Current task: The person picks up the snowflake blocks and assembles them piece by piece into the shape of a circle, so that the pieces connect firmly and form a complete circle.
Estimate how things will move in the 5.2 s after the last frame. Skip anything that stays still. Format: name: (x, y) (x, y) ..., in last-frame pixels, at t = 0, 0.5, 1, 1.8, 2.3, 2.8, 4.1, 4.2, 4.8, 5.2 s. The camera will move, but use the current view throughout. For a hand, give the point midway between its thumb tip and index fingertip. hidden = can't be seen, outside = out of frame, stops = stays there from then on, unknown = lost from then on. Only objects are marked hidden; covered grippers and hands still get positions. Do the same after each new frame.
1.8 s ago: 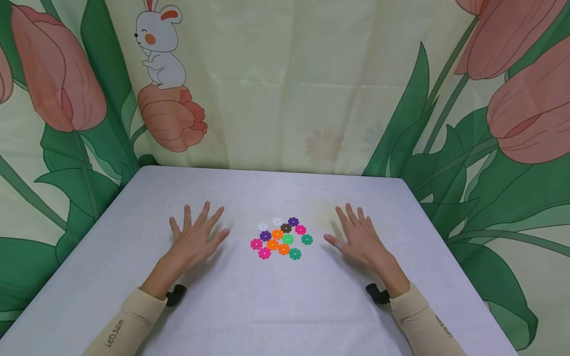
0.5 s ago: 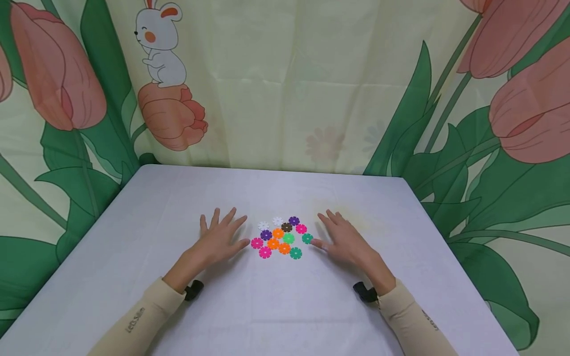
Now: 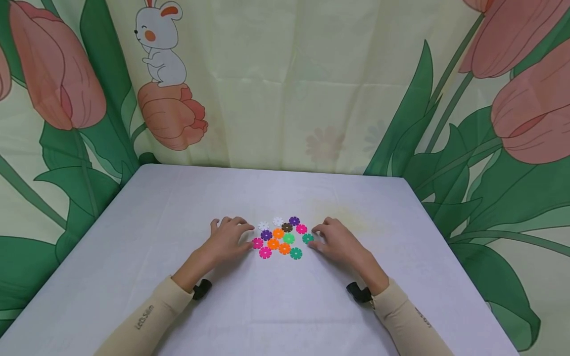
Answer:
pink snowflake block: (257, 243) (257, 243) (257, 242) (254, 241) (259, 230) (272, 227) stops
teal snowflake block: (307, 238) (307, 238) (308, 237) (309, 238) (304, 231) (296, 231) (287, 229) stops
left hand: (256, 239) (259, 245) (262, 245) (258, 243) (262, 231) (275, 232) stops
right hand: (313, 242) (311, 242) (310, 242) (311, 243) (308, 238) (302, 237) (293, 235) stops

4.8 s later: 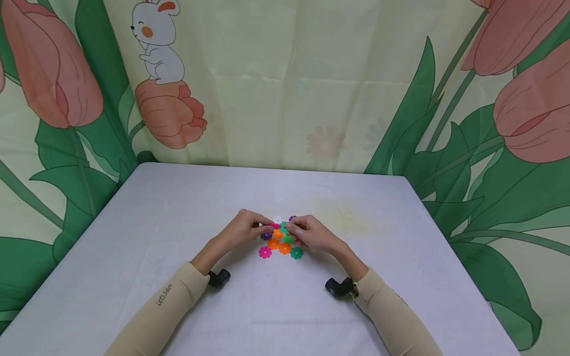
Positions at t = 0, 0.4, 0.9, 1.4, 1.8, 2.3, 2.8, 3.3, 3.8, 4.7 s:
right hand: (291, 234) (290, 235) (290, 235) (290, 237) (291, 240) (291, 237) (290, 237) (295, 241) (297, 253) (302, 253)

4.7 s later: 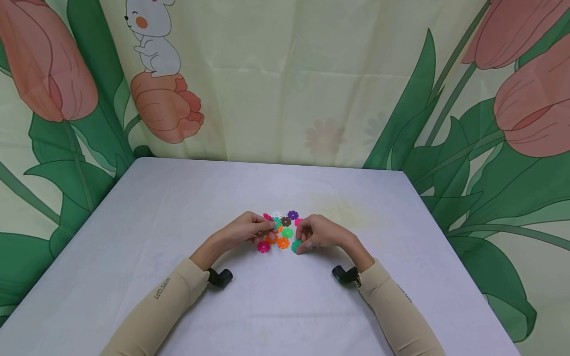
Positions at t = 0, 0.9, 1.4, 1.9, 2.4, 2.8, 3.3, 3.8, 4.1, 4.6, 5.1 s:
teal snowflake block: (297, 246) (299, 244) (298, 241) (295, 237) (288, 233) (286, 232) (285, 230) stops
right hand: (300, 249) (303, 248) (303, 246) (300, 241) (292, 237) (291, 237) (290, 234) stops

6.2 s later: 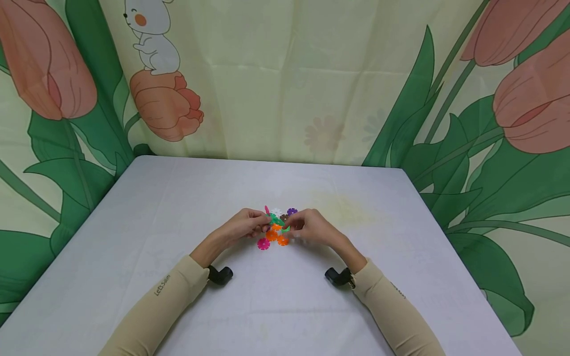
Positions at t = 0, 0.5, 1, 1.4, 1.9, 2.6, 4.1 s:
orange snowflake block: (282, 240) (282, 240) (285, 241) (287, 242) (289, 242) (288, 235) (287, 227)
right hand: (287, 235) (285, 244) (289, 243) (294, 242) (295, 245) (295, 238) (294, 230)

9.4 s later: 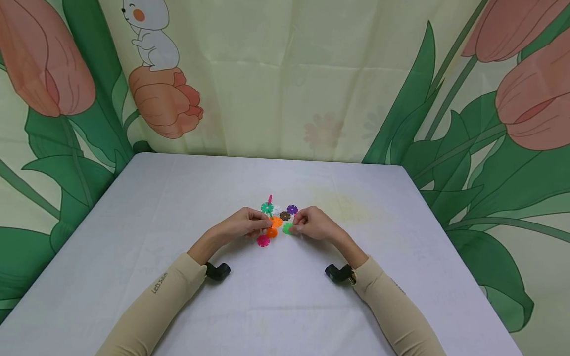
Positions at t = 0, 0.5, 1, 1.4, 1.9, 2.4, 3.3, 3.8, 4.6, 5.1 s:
light green snowflake block: (288, 227) (289, 228) (289, 227) (286, 229) (282, 231) (281, 232) (280, 222) stops
right hand: (295, 231) (295, 233) (294, 233) (292, 234) (289, 238) (288, 238) (284, 226) stops

